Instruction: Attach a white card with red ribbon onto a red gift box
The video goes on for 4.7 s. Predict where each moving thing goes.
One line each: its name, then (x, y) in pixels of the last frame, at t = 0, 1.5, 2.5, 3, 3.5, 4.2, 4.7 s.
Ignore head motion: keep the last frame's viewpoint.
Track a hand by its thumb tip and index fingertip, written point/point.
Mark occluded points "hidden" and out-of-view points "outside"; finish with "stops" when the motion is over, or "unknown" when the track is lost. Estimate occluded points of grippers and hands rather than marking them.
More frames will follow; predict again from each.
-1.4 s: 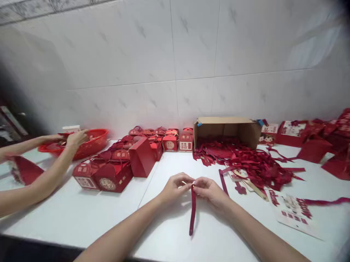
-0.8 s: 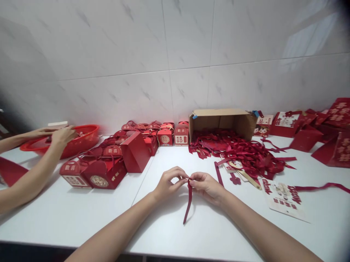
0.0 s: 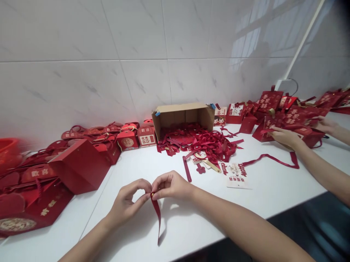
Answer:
short red ribbon strap: (159, 215) (149, 210) (190, 204) (230, 189) (213, 179) (153, 176) (149, 188)
white printed card: (236, 175) (236, 175) (236, 175) (232, 176) (215, 168) (152, 169) (141, 173)
left hand: (148, 194)/(150, 197) (145, 186)/(148, 191) (155, 196)/(160, 186) (158, 198)/(162, 202) (156, 201)/(160, 199) (146, 191)/(150, 178) (137, 180)/(132, 169)
right hand: (155, 203)/(153, 194) (148, 194)/(152, 187) (193, 185)/(193, 180) (234, 175)/(234, 174) (225, 168)/(229, 162) (159, 161)/(163, 157) (160, 173)/(163, 170)

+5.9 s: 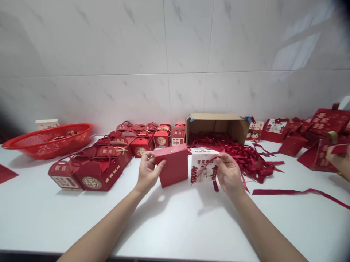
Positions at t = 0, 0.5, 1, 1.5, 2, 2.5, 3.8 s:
short red ribbon strap: (203, 170) (204, 181) (198, 180) (186, 181) (183, 183) stops
white printed card: (203, 164) (200, 166) (194, 166) (191, 170) (191, 174) (188, 175) (187, 177)
plain red gift box: (172, 165) (177, 173) (179, 183) (187, 188) stops
left hand: (164, 160)/(157, 153) (170, 162)/(168, 159) (176, 166)/(173, 162) (180, 172)/(177, 163) (177, 168)/(178, 164) (180, 170)/(179, 165) (181, 173)/(179, 168)
right hand: (217, 159)/(218, 157) (217, 166)/(218, 164) (210, 166)/(211, 163) (194, 171)/(194, 170) (189, 173)/(188, 172) stops

